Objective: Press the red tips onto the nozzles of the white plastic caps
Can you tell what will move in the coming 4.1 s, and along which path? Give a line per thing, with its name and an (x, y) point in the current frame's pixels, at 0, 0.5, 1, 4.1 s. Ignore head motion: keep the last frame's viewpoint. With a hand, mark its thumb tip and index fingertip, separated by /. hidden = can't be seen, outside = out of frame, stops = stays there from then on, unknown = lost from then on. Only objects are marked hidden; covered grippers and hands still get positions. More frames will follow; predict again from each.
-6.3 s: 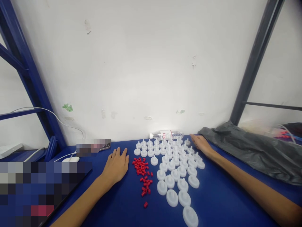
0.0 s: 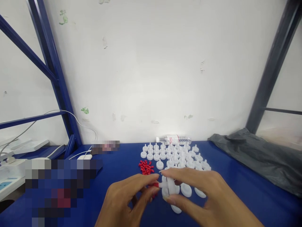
white plastic cap: (170, 187) (171, 197) hidden (237, 194)
small red tip: (156, 185) hidden hidden (240, 188)
right hand: (169, 196)/(162, 174) (168, 211)/(160, 183) unknown

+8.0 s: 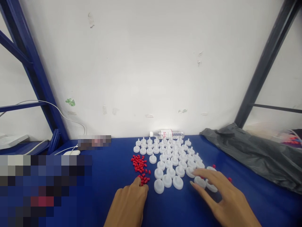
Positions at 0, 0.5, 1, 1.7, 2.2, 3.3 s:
white plastic cap: (178, 183) (178, 193) (173, 198) (181, 205) hidden (190, 189)
small red tip: hidden hidden hidden (167, 198) (169, 204) (192, 184)
left hand: (136, 190)/(144, 197) (136, 194)/(144, 195) (155, 188)/(168, 184) (161, 200)/(166, 202) (165, 205)/(165, 212) (136, 186)/(140, 192)
right hand: (194, 185)/(192, 174) (180, 200)/(178, 183) (173, 206)/(166, 187) (181, 212)/(173, 190) unknown

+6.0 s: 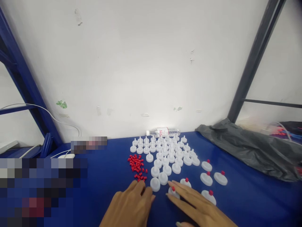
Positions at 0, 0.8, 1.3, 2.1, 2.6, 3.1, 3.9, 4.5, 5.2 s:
white plastic cap: (174, 194) hidden hidden (191, 175) stops
white plastic cap: (176, 168) (176, 168) (174, 179) (169, 202) (172, 203) (171, 204) (178, 177) stops
white plastic cap: hidden hidden hidden (194, 161) (194, 161) (194, 161) (194, 161) (202, 159) (170, 202)
small red tip: (173, 189) (186, 175) (192, 169) stops
small red tip: hidden hidden hidden hidden hidden (167, 201) (179, 172) stops
small red tip: hidden hidden hidden hidden hidden hidden hidden (150, 185) (159, 196)
left hand: (141, 195)/(148, 196) (126, 190)/(139, 183) (133, 190)/(140, 193) (150, 199)/(163, 204) (153, 203)/(161, 204) (154, 204)/(163, 209) (138, 203)/(144, 207) (144, 186)/(153, 185) (151, 199)/(158, 201)
right hand: (178, 226)/(165, 198) (186, 190)/(176, 167) (179, 203)/(172, 181) (171, 214)/(167, 202) (174, 207)/(164, 201) (174, 210)/(165, 209) (194, 180)/(187, 170) (201, 167)/(197, 154) (172, 214)/(178, 209)

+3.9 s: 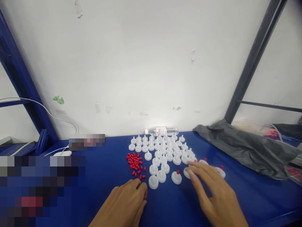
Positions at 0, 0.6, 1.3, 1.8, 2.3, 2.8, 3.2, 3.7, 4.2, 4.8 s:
white plastic cap: (192, 159) (201, 157) (171, 198) (171, 198) (176, 189) (179, 182) stops
white plastic cap: (161, 177) (161, 177) (161, 177) (161, 177) (161, 177) (161, 177) (167, 181) (164, 196) (169, 193) (172, 197)
small red tip: hidden (149, 182) (159, 193) (166, 186) (173, 180) (176, 179) (178, 178) (182, 177) stops
small red tip: hidden hidden hidden hidden hidden hidden (150, 181) (155, 184) (161, 188) (161, 185)
left hand: (137, 199)/(143, 203) (144, 183)/(152, 182) (150, 196)/(157, 198) (154, 200)/(158, 203) (127, 194)/(143, 175) (132, 189)/(143, 188) (145, 182)/(150, 187) (156, 186)/(163, 185) (161, 188)/(164, 190) unknown
right hand: (193, 177)/(186, 168) (200, 165)/(196, 153) (172, 210)/(178, 205) (175, 206)/(172, 215) (181, 206)/(170, 188) (170, 197)/(162, 179) (170, 195)/(167, 182) (169, 205)/(170, 208) (172, 203)/(173, 204) (178, 205)/(173, 212)

